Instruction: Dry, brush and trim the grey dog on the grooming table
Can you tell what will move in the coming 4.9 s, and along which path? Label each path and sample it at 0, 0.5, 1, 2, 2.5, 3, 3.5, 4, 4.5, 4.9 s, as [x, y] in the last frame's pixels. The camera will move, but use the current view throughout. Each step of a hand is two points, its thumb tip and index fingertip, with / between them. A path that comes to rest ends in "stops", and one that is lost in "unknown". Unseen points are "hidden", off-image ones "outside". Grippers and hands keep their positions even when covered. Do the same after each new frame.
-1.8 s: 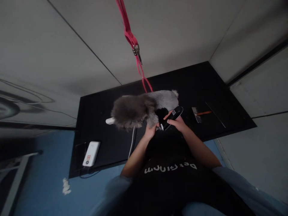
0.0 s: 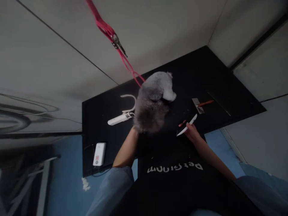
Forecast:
white and black electric clipper: [187, 125] [167, 127] [166, 129] [176, 121] [178, 121] [181, 121] [179, 120] stops
left hand: [151, 106]/[155, 106] [159, 122]/[160, 125] [158, 119]/[154, 117] [160, 121]/[159, 127] [162, 119]/[160, 126] [161, 119]/[160, 123] [161, 120]/[161, 124] stops
right hand: [185, 123]/[184, 122] [163, 126]/[161, 126] [160, 129]/[162, 130] [169, 121]/[172, 121] [170, 121]/[171, 122] [174, 121]/[174, 120] [174, 121]/[176, 118] [172, 119]/[173, 119] [173, 121]/[176, 119] [173, 120]/[174, 117]

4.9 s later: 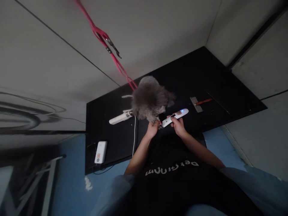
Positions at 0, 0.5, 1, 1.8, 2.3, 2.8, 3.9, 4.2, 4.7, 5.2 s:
right hand: [170, 118]/[172, 115] [170, 116]/[171, 118] [172, 122]/[175, 120] [167, 119]/[170, 115] [165, 120]/[166, 115] [169, 121]/[171, 114] [169, 118]/[171, 113] [167, 118]/[169, 114] [166, 115]/[170, 114] [163, 120]/[164, 114]

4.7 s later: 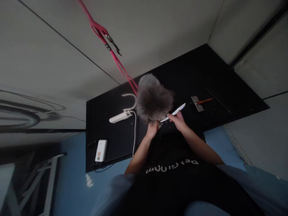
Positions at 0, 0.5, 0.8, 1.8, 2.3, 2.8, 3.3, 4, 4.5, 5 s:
small grey dog: [153, 98] [153, 99] [153, 98] [152, 98] [149, 97] [146, 96] [138, 36] [155, 0] [163, 111] [164, 99]
white and black electric clipper: [174, 113] [171, 115] [172, 115] [176, 115] [175, 119] [184, 132] [166, 118] [157, 90] [188, 111] [208, 123]
right hand: [167, 114]/[171, 113] [164, 120]/[164, 113] [166, 119]/[168, 113] [172, 117]/[172, 113] [173, 117]/[173, 117] [192, 126]/[184, 128] [163, 115]/[161, 115] [160, 96]/[159, 91] [185, 108]/[187, 106] [208, 116]/[205, 117]

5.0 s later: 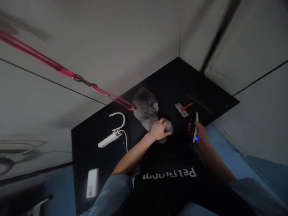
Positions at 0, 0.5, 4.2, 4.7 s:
small grey dog: [150, 113] hidden [147, 122] [143, 127]
white and black electric clipper: [195, 127] [197, 131] [187, 127] [187, 127]
right hand: [193, 120]/[191, 122] [195, 126]/[194, 124] [206, 151]/[214, 155] [156, 135]/[154, 133]

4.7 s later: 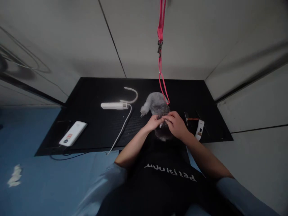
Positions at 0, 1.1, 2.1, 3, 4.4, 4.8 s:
metal scissor-handled forceps: hidden hidden [196, 132] [180, 124] [193, 146] [186, 136]
left hand: [166, 118]/[163, 122] [177, 119]/[175, 114] [174, 118]/[175, 114] [177, 119]/[176, 113] [176, 105]/[176, 105] [175, 115]/[177, 115]
right hand: [167, 122]/[165, 120] [181, 126]/[177, 121] [192, 130]/[191, 126] [181, 123]/[174, 128] [189, 139]/[191, 146] [178, 131]/[178, 133]

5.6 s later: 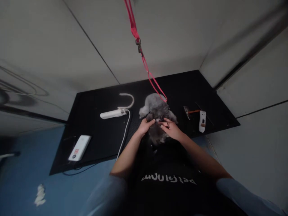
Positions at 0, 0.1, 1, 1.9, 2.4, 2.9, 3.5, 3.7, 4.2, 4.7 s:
small grey dog: [158, 114] [156, 114] [157, 108] [158, 111] stops
metal scissor-handled forceps: [166, 124] [163, 129] [175, 117] [172, 120] [166, 140] stops
left hand: [156, 119]/[154, 118] [151, 117]/[150, 116] [164, 122]/[164, 114] [161, 126]/[158, 120] [159, 127]/[158, 121] stops
right hand: [160, 127]/[157, 124] [158, 131]/[155, 127] [163, 119]/[164, 118] [164, 121]/[166, 126] [164, 149]/[160, 139] [162, 146]/[157, 139] [163, 149]/[157, 141] [163, 147]/[159, 141] [164, 149]/[160, 143] [163, 149]/[160, 143]

